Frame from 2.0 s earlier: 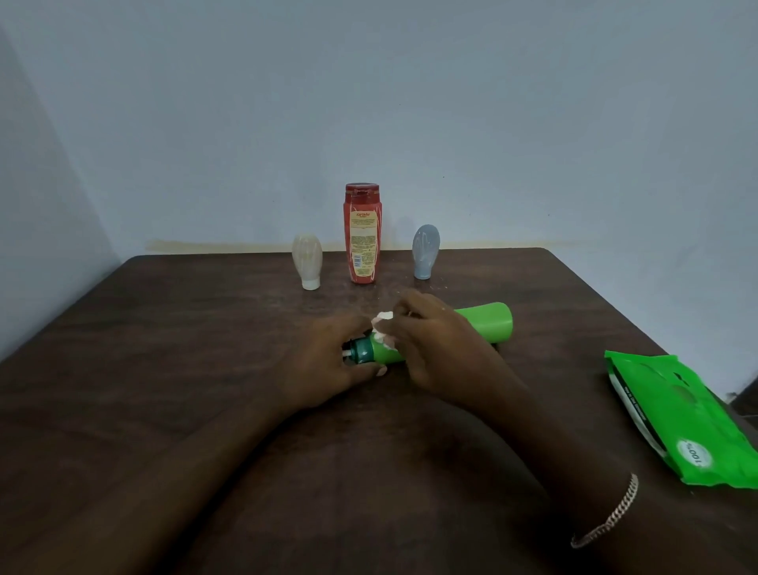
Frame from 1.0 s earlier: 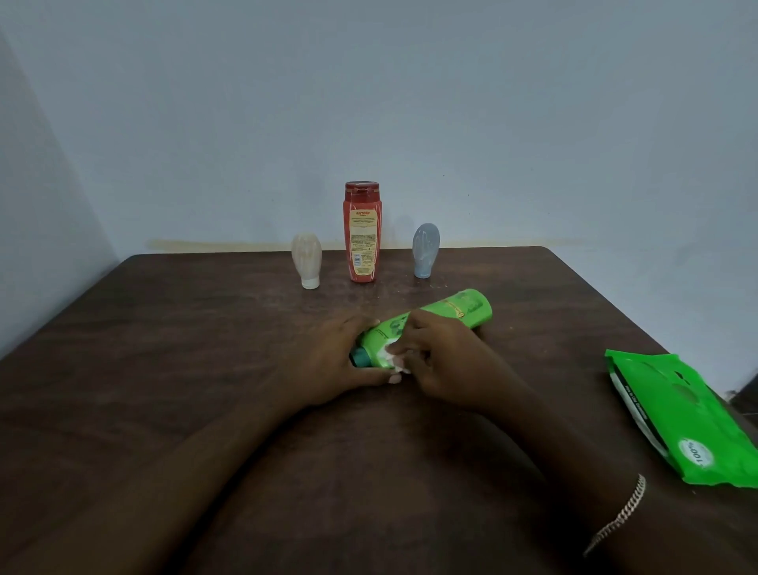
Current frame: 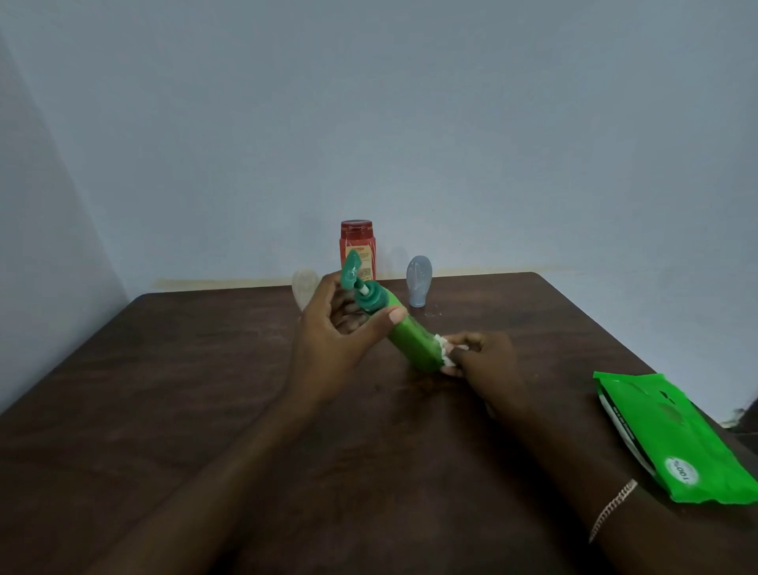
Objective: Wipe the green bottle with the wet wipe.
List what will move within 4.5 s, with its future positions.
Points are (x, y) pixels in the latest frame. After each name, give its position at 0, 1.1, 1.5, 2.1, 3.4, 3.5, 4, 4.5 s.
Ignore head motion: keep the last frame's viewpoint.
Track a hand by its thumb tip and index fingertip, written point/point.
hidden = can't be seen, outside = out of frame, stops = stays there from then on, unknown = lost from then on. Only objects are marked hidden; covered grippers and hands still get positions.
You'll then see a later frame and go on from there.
green pump bottle: (410, 336) (345, 356) (351, 364) (348, 372) (379, 360) (374, 353) (357, 347) (351, 345)
white wet wipe: (445, 350) (406, 320) (420, 317) (424, 342) (456, 332) (447, 328) (434, 309) (433, 302)
left hand: (398, 313)/(368, 275) (406, 355)/(385, 296) (409, 369)/(393, 307) (395, 390)/(389, 324) (423, 379)/(404, 301) (418, 369)/(396, 293) (402, 360)/(378, 290) (394, 360)/(369, 292)
right hand: (445, 348)/(438, 346) (418, 328)/(412, 308) (445, 331)/(432, 306) (438, 354)/(438, 343) (458, 329)/(433, 324) (445, 323)/(423, 308) (439, 311)/(431, 302) (442, 315)/(434, 303)

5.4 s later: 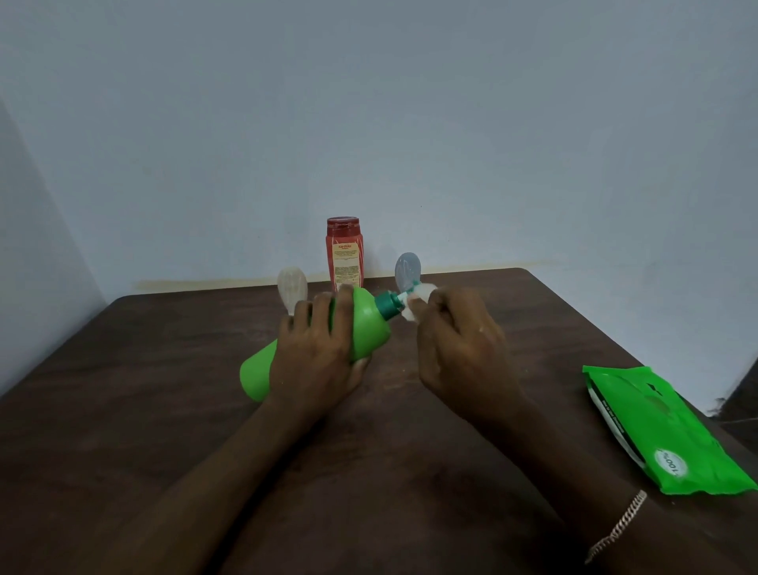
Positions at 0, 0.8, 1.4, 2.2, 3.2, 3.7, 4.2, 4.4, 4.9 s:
white wet wipe: (417, 300) (433, 295) (429, 311) (419, 304) (416, 318) (370, 357) (380, 344) (367, 368) (360, 347)
left hand: (363, 355)/(340, 289) (371, 361)/(349, 297) (364, 364)/(349, 302) (369, 358)/(349, 297) (301, 303)/(312, 319) (290, 311)/(321, 328) stops
right hand: (428, 317)/(423, 299) (444, 291)/(433, 269) (431, 311)/(421, 301) (429, 304)/(416, 290) (419, 327)/(420, 300) (376, 365)/(374, 343) (385, 343)/(386, 337) (372, 368)/(374, 358) (374, 345)/(359, 327)

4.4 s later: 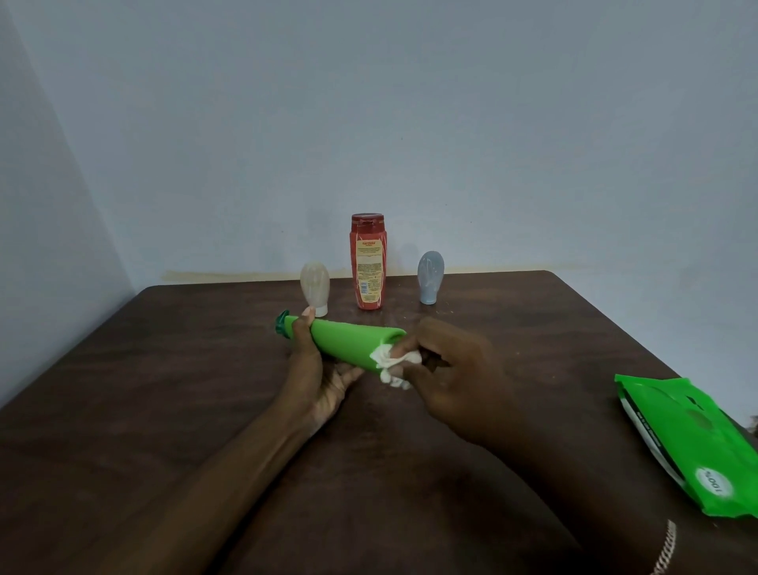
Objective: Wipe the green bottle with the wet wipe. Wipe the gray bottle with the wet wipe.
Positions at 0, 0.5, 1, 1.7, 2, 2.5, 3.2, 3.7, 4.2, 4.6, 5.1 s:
green pump bottle: (346, 343) (349, 344) (343, 344) (340, 341) (347, 332) (465, 250) (500, 249) stops
white wet wipe: (392, 364) (386, 343) (408, 370) (390, 367) (431, 344) (530, 317) (537, 324) (535, 325) (535, 326) (528, 326) (528, 326)
left hand: (316, 309)/(345, 326) (317, 309)/(345, 326) (309, 309)/(331, 322) (309, 309)/(326, 323) (326, 305)/(334, 307) (481, 215)/(474, 200) (508, 236)/(503, 207) (517, 234)/(514, 202) (512, 231)/(473, 186) (445, 296)/(412, 285) (447, 289)/(413, 283)
right hand: (397, 364)/(400, 354) (399, 342)/(386, 322) (406, 346)/(408, 374) (403, 376)/(395, 365) (435, 354)/(431, 348) (530, 315)/(521, 326) (536, 326)/(539, 311) (534, 326)/(539, 311) (531, 328)/(535, 313) (525, 330)/(526, 316) (525, 327)/(528, 314)

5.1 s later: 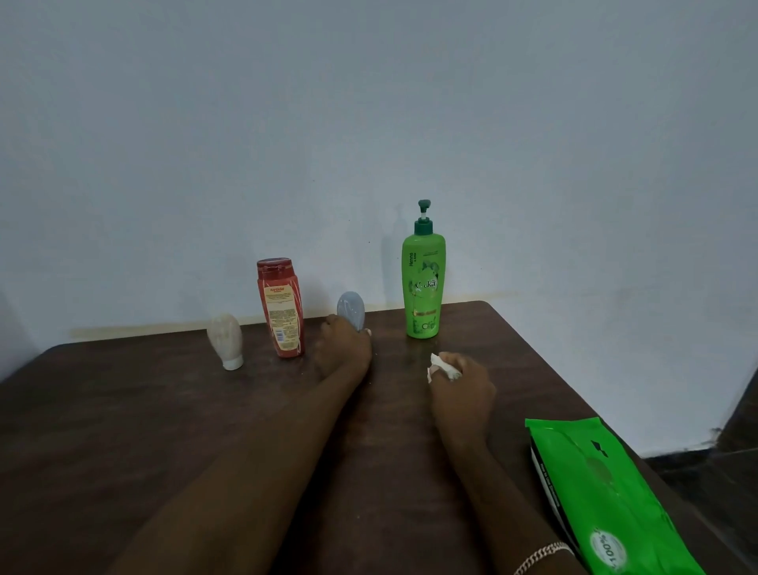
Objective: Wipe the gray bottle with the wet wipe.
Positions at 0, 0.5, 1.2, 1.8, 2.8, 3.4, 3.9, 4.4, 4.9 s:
white wet wipe: (442, 368) (421, 368) (334, 408) (313, 428) (326, 422) (296, 422) (330, 418) (337, 406) (332, 407)
small gray bottle: (351, 315) (344, 349) (298, 421) (296, 424) (303, 425) (291, 435) (301, 426) (307, 427) (307, 432)
left hand: (370, 329)/(336, 325) (351, 380)/(332, 359) (296, 442)/(280, 420) (297, 438)/(283, 427) (301, 449)/(288, 425) (301, 449)/(287, 426) (301, 451)/(285, 427) (297, 456)/(289, 428) (296, 458)/(290, 429)
right hand: (438, 369)/(442, 354) (419, 371)/(417, 355) (332, 415)/(333, 394) (315, 425)/(309, 413) (326, 421)/(321, 412) (299, 430)/(294, 421) (332, 419)/(325, 406) (339, 401)/(339, 392) (331, 409)/(338, 406)

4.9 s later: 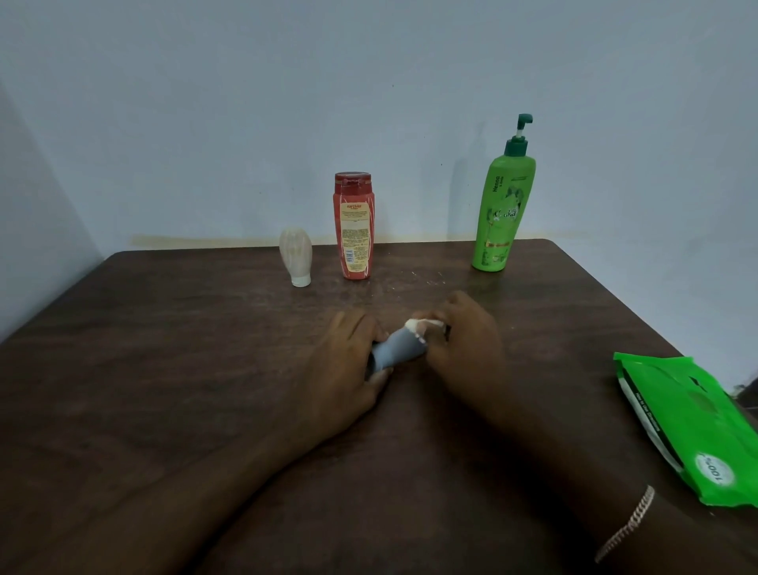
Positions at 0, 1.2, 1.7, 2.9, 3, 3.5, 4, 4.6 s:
white wet wipe: (420, 327) (443, 336) (439, 333) (435, 336) (416, 336) (425, 332) (410, 329) (397, 337)
left hand: (385, 372)/(382, 344) (393, 350)/(385, 334) (393, 359)/(378, 323) (394, 360)/(378, 339) (394, 357)/(375, 342) (392, 361)/(378, 340) (387, 366)/(389, 336) (390, 367)/(385, 343)
right hand: (421, 329)/(426, 327) (439, 330)/(433, 322) (430, 328)/(431, 319) (435, 329)/(428, 322) (415, 334)/(405, 329) (425, 326)/(421, 320) (410, 323)/(409, 319) (397, 344)/(397, 339)

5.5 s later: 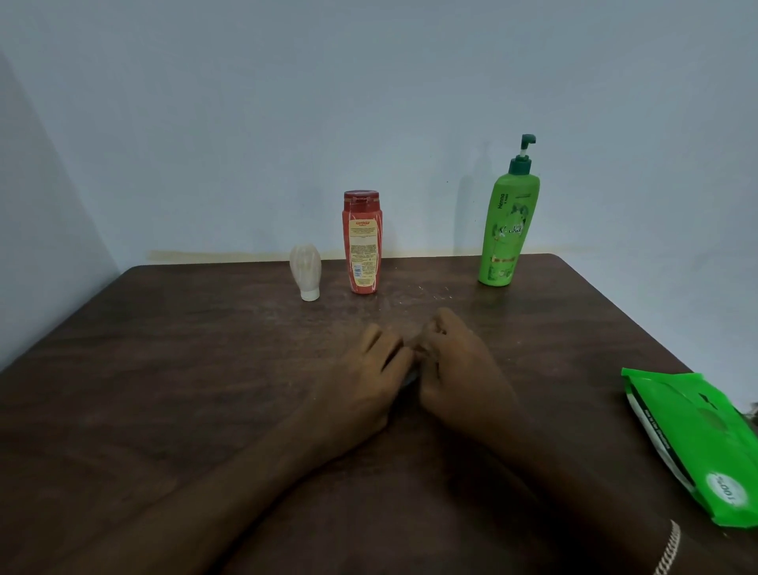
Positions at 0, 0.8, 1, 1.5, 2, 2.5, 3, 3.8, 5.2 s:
white wet wipe: hidden (459, 328) (423, 346) (464, 319) (419, 362) (430, 334) (407, 347) (433, 363) (404, 356)
small gray bottle: (410, 376) (420, 329) (415, 318) (419, 329) (387, 320) (359, 326) (385, 361) (403, 383) (376, 365)
left hand: (405, 376)/(411, 353) (400, 363)/(389, 333) (397, 352)/(380, 330) (401, 363)/(390, 333) (384, 327)/(374, 299) (380, 330)/(374, 336) (398, 369)/(389, 343) (411, 395)/(413, 364) (389, 367)/(386, 349)
right hand: (415, 361)/(413, 363) (462, 325)/(448, 318) (434, 340)/(422, 337) (472, 321)/(460, 307) (427, 341)/(413, 343) (432, 333)/(423, 315) (422, 359)/(408, 340) (433, 354)/(418, 356) (415, 353)/(411, 340)

